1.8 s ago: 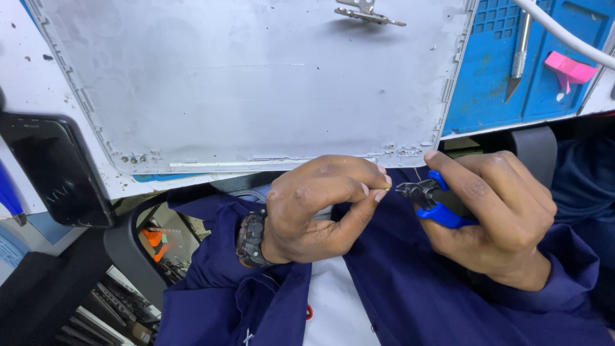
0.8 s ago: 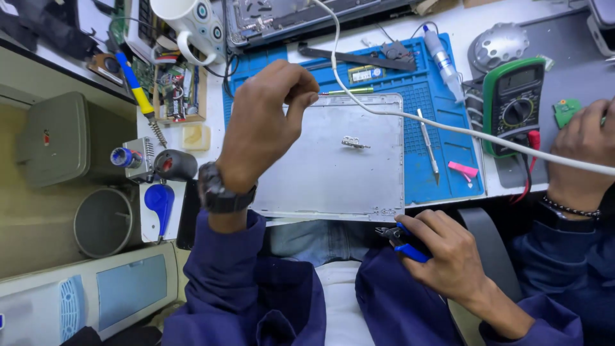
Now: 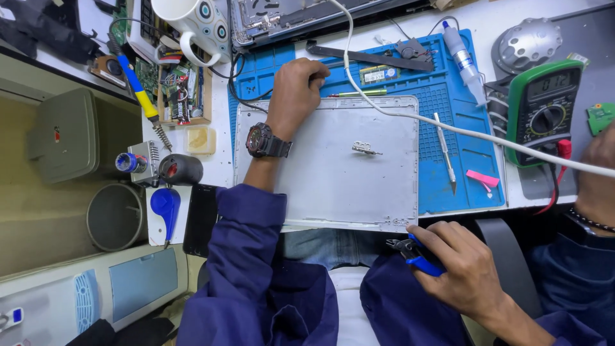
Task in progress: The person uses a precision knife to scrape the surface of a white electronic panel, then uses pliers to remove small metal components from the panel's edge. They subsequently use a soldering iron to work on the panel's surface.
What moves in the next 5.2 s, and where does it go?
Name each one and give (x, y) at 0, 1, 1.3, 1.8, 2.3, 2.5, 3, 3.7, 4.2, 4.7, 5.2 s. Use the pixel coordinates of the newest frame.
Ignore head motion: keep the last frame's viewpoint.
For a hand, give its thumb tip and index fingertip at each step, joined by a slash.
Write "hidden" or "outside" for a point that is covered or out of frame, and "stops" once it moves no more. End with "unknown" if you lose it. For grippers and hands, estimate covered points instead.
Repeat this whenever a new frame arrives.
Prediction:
blue-handled cutting pliers: (415, 254) (418, 250) (417, 249) (417, 249) (417, 249) (417, 249) (417, 248) (417, 248) (417, 248) (416, 239) (420, 228)
left hand: (320, 81)/(329, 76) (317, 80)/(328, 84) (320, 81)/(327, 88) (322, 77)/(329, 82) (321, 74)/(328, 77) (307, 67)/(318, 73) (315, 78)/(318, 79) stops
right hand: (416, 257)/(411, 228) (418, 251)/(410, 222) (414, 249)/(411, 222) (415, 250)/(410, 222) (417, 248)/(410, 221) (417, 247)/(410, 221) (416, 244)/(410, 221) (418, 245)/(410, 220) (420, 245)/(411, 219) (419, 236)/(410, 214) (418, 228)/(417, 204)

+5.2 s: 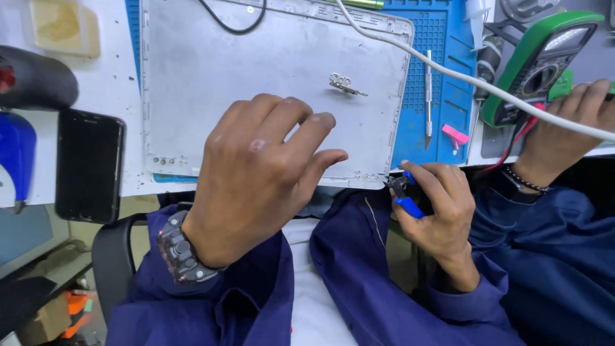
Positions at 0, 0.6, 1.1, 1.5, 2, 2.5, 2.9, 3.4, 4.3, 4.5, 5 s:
blue-handled cutting pliers: (404, 192) (401, 192) (395, 195) (393, 200) (393, 199) (396, 200) (405, 205) (411, 179) (370, 173) (363, 160) (364, 155)
left hand: (346, 152)/(323, 128) (348, 171)/(355, 163) (330, 163)/(354, 141) (337, 167)/(354, 157) (350, 179)/(371, 164) (347, 182)/(371, 166) (347, 176)/(370, 165) (362, 167)/(372, 167) (330, 140)/(331, 136) (328, 138)/(332, 134) (332, 142)/(325, 131)
right hand: (399, 192)/(404, 166) (400, 195)/(408, 163) (392, 202)/(406, 170) (391, 209)/(409, 180) (395, 203)/(408, 184) (400, 209)/(408, 185) (410, 211)/(419, 189) (414, 174)/(424, 159) (366, 173)/(374, 137) (353, 169)/(367, 128) (355, 170)/(368, 129)

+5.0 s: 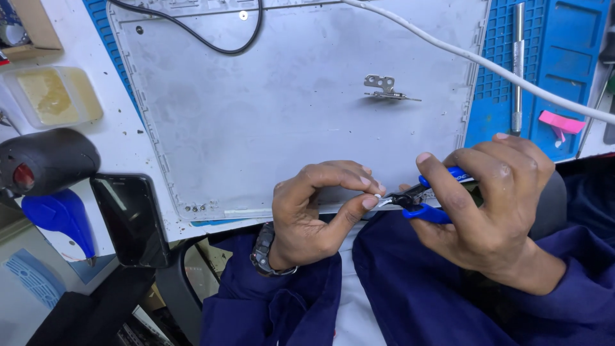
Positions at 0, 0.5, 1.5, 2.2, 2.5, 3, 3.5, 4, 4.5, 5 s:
left hand: (376, 195)/(365, 184) (372, 192)/(378, 193) (378, 198)/(367, 184) (375, 196)/(366, 187) (373, 192)/(357, 188) (369, 190)/(379, 194) (373, 190)/(354, 189) (374, 192)/(354, 193) (375, 192)/(355, 197) (374, 194)/(365, 194)
right hand: (410, 221)/(425, 157) (415, 224)/(426, 157) (417, 223)/(430, 158) (430, 201)/(428, 160) (422, 189)/(427, 160) (419, 188)/(425, 161) (414, 195)/(414, 173) (416, 192)/(415, 176) (418, 193)/(415, 181) (424, 194)/(420, 175)

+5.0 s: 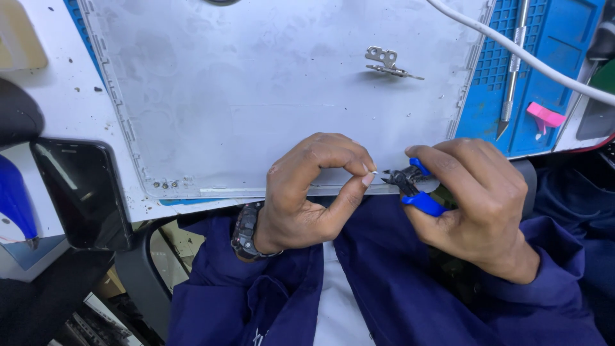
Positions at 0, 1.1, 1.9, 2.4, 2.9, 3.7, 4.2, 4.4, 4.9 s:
blue-handled cutting pliers: (414, 186) (448, 211) (464, 193) (454, 194) (453, 194) (445, 204) (441, 214) (443, 215) (453, 199)
tiny brass insert with plastic scrap: (374, 173) (416, 200) (418, 198) (414, 202) (410, 197) (414, 196) (410, 201) (408, 200) (413, 198)
left hand: (369, 170)/(361, 169) (410, 201)/(397, 197) (403, 197)/(404, 212) (405, 201)/(408, 209) (401, 195)/(398, 207) (408, 200)/(401, 214) (398, 192)/(400, 200) (377, 192)/(399, 206) (401, 203)/(407, 212)
right hand: (414, 175)/(412, 155) (422, 196)/(427, 194) (425, 193)/(419, 198) (419, 195)/(414, 198) (420, 191)/(415, 189) (418, 193)/(420, 191) (415, 199)/(416, 195) (416, 200)/(414, 196) (418, 191)/(417, 190)

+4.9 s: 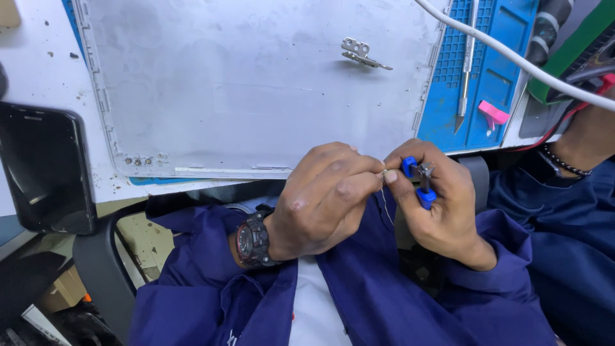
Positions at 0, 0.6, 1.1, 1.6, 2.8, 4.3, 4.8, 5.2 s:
blue-handled cutting pliers: (420, 177) (418, 177) (415, 176) (428, 166) (424, 174) (475, 120) (399, 170) (398, 170)
tiny brass insert with plastic scrap: (384, 173) (383, 174) (381, 176) (391, 173) (389, 170) (356, 170) (361, 154) (357, 150)
left hand: (374, 175)/(379, 180) (379, 173)/(372, 182) (379, 176)/(368, 188) (358, 141)/(371, 141) (384, 168)/(383, 165) (359, 168)/(343, 179) (357, 153)/(357, 151) (359, 153)/(348, 142)
right hand: (390, 170)/(388, 171) (390, 169)/(390, 172) (387, 171)/(387, 178) (394, 167)/(390, 178) (394, 168)/(390, 171) (479, 126)/(482, 110) (391, 166)/(407, 134) (388, 149)/(400, 136)

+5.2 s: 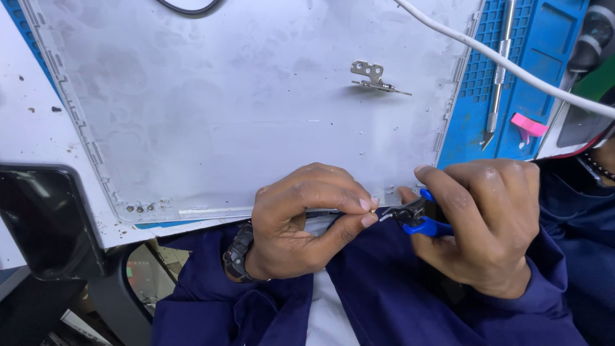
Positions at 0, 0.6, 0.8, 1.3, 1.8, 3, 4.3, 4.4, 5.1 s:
tiny brass insert with plastic scrap: (373, 210) (381, 219) (382, 220) (381, 222) (386, 222) (381, 222) stops
left hand: (375, 210)/(362, 204) (382, 223)/(354, 206) (382, 226)/(351, 200) (381, 226)/(351, 203) (380, 223)/(379, 226) (375, 218)/(346, 209) stops
right hand: (407, 191)/(421, 174) (423, 176)/(436, 176) (421, 179)/(435, 178) (417, 194)/(431, 178) (419, 190)/(430, 175) (423, 187)/(428, 176) (414, 210)/(427, 174) (417, 211)/(429, 174) (416, 200)/(427, 173)

